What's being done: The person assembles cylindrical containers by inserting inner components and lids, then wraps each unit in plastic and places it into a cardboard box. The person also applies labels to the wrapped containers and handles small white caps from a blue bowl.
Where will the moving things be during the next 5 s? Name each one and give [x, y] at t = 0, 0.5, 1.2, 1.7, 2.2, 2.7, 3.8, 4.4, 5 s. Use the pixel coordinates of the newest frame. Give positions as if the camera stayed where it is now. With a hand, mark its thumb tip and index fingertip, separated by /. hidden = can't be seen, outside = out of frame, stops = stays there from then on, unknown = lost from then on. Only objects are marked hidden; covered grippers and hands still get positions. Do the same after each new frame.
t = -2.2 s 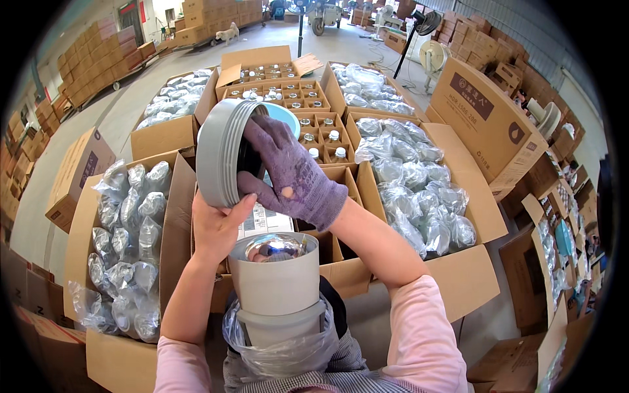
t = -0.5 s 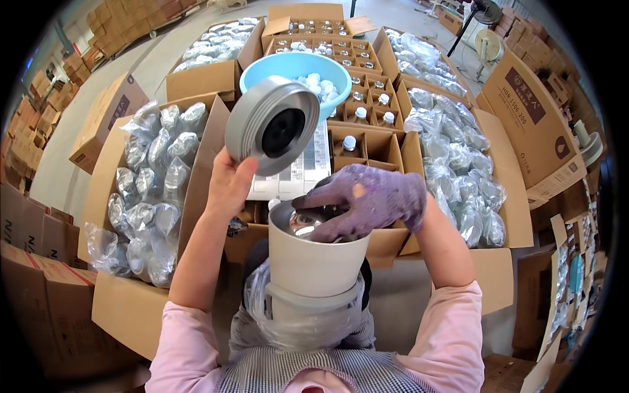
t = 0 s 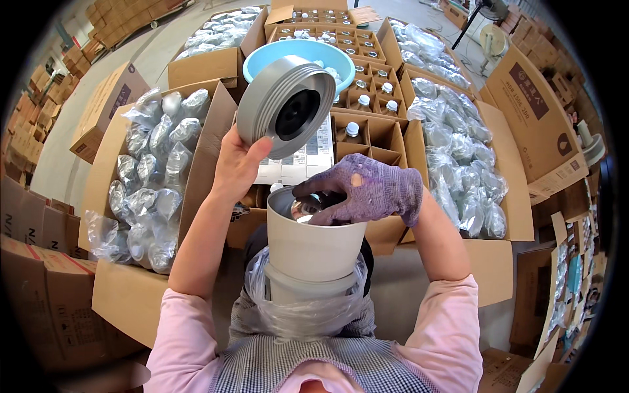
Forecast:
gray threaded thermos base lid: [286, 107] [320, 174] [311, 182] [320, 190] [311, 185] [311, 183] [310, 187] [309, 181] [322, 189]
left hand: [261, 136]/[269, 119] [299, 199]/[311, 156] [255, 167]/[297, 172] [314, 206]/[320, 176] [281, 196]/[299, 174] [268, 167]/[301, 167] [261, 179]/[297, 182] [247, 159]/[299, 169] [327, 185]/[315, 184]
right hand: [318, 220]/[304, 194] [385, 123]/[346, 130] [366, 170]/[340, 157] [358, 159]/[311, 168] [346, 169]/[324, 175] [355, 152]/[329, 179] [361, 139]/[314, 158] [344, 162]/[319, 160] [337, 181]/[317, 164]

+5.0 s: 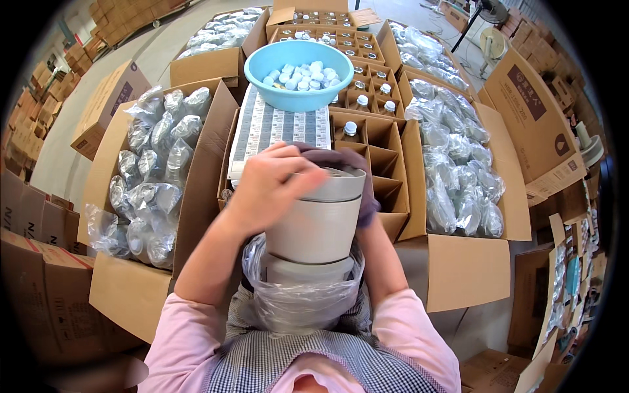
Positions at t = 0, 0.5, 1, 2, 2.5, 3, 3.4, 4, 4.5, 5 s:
gray threaded thermos base lid: [319, 180] [310, 173] [314, 178] [301, 183] [300, 182] [391, 223] [407, 232] [400, 288] [426, 268] [421, 256]
beige thermos body: [309, 246] [304, 243] [306, 246] [298, 245] [296, 246] [345, 267] [355, 281] [346, 305] [352, 307] [354, 295]
clear plastic bag of beige thermos: [303, 305] [303, 305] [303, 305] [303, 305] [303, 305] [294, 322] [298, 357] [279, 368] [277, 357] [277, 333]
left hand: [325, 175]/[313, 176] [252, 160]/[293, 170] [271, 176]/[296, 174] [257, 183]/[281, 182] [268, 179]/[287, 178] [316, 228]/[326, 218] [334, 302]/[330, 242] [298, 312]/[324, 254] [326, 317]/[333, 264] [311, 266]/[327, 234]
right hand: [334, 172]/[315, 157] [354, 140]/[316, 138] [359, 148]/[318, 154] [347, 137]/[311, 162] [343, 128]/[301, 164] [426, 231]/[388, 191] [431, 270]/[404, 207] [415, 310]/[385, 291] [431, 287]/[410, 256] [450, 260]/[422, 239]

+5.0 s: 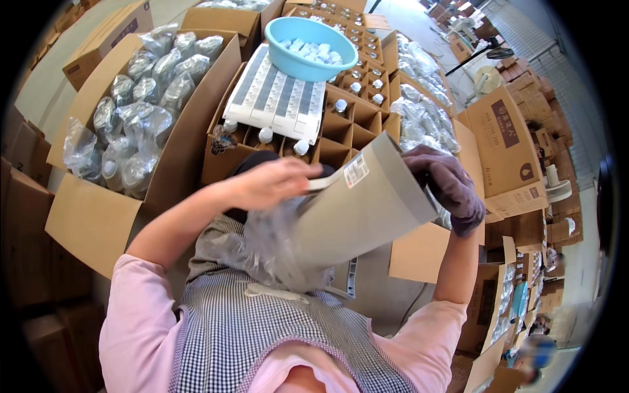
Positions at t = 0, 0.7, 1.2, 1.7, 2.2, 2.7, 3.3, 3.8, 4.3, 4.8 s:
beige thermos body: [344, 216] [295, 188] [321, 170] [118, 317] [139, 331] hidden hidden hidden hidden hidden
clear plastic bag of beige thermos: [270, 241] [311, 183] [318, 169] [119, 316] [139, 332] hidden hidden hidden hidden hidden
green thermos: hidden hidden hidden hidden [410, 195] [410, 195] [410, 195] [388, 222] [387, 225] [411, 219]
clear plastic bag of green thermos: hidden hidden hidden hidden [410, 194] [410, 194] [410, 194] [387, 220] [387, 224] [417, 221]
left hand: [304, 188]/[320, 167] [275, 67]/[282, 66] [269, 210]/[262, 184] [120, 328]/[115, 307] [168, 303]/[163, 300] [153, 294]/[144, 289] [187, 178]/[173, 181] [258, 155]/[251, 151] [209, 168]/[202, 165] [299, 144]/[299, 139]
right hand: [431, 181]/[408, 168] [333, 162]/[341, 109] [437, 106]/[449, 86] [253, 189]/[252, 183] [329, 161]/[327, 157] [383, 195]/[394, 199] [364, 220]/[369, 225] [391, 215]/[390, 217] [381, 211]/[380, 211] [427, 218]/[424, 220]

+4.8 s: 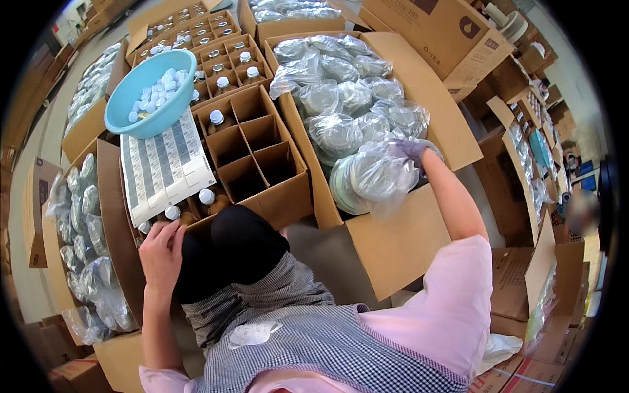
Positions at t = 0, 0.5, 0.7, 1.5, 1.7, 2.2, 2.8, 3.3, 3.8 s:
green thermos: [369, 179] [387, 239] [191, 247] [171, 302] [171, 299] [174, 304] [167, 305] [179, 299] [178, 301]
clear plastic bag of green thermos: [378, 175] [416, 247] [209, 263] [185, 324] [183, 319] [192, 321] [202, 356] [212, 353] [211, 355]
left hand: [181, 227]/[179, 221] [242, 162]/[271, 166] [146, 185]/[159, 162] [218, 291]/[180, 284] [177, 309]/[167, 307] [224, 309]/[213, 301] [172, 264]/[157, 254] [173, 254]/[166, 251] [175, 253]/[164, 249]
right hand: [391, 156]/[391, 157] [493, 177]/[457, 169] [297, 275]/[284, 269] [175, 185]/[184, 161] [159, 191]/[175, 175] [155, 200]/[169, 180] [168, 189]/[182, 192] [176, 190]/[189, 187] [176, 193]/[191, 190]

